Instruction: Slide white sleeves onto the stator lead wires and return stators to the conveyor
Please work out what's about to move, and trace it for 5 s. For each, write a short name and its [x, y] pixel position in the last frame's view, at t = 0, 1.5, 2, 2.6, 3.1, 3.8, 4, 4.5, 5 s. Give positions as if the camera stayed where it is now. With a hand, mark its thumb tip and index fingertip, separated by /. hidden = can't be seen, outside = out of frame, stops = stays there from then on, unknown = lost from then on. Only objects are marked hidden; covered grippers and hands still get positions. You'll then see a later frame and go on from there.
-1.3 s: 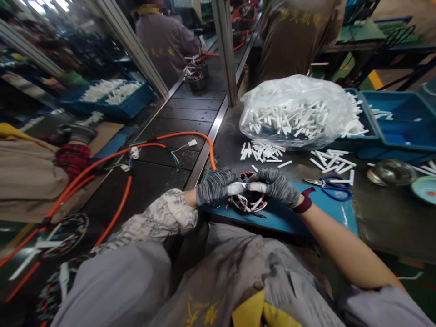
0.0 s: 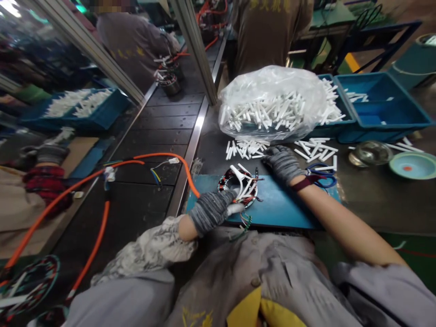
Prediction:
white insulating sleeve: hidden [262, 182] [252, 188] [251, 185] [251, 184] [259, 179] [262, 179] stops
white insulating sleeve: hidden hidden hidden hidden hidden hidden hidden [303, 144] [279, 204]
left hand: [237, 205]/[235, 194] [227, 208]/[235, 192] [232, 197]/[239, 187] unknown
right hand: [265, 161]/[263, 161] [260, 186]/[252, 180] [261, 184]/[254, 184] [259, 177]/[264, 194] [255, 178]/[253, 178] [257, 195]/[256, 212] [259, 197]/[256, 208] [298, 155]/[301, 151] [278, 201]/[275, 197]

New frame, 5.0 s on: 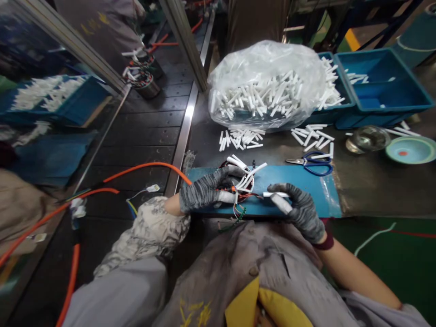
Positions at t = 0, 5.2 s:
wound stator with orange cable: [236, 182] [142, 157]
left hand: [241, 199]/[247, 177] [149, 189]/[147, 184]
right hand: [273, 192]/[270, 188] [285, 202]/[269, 199]

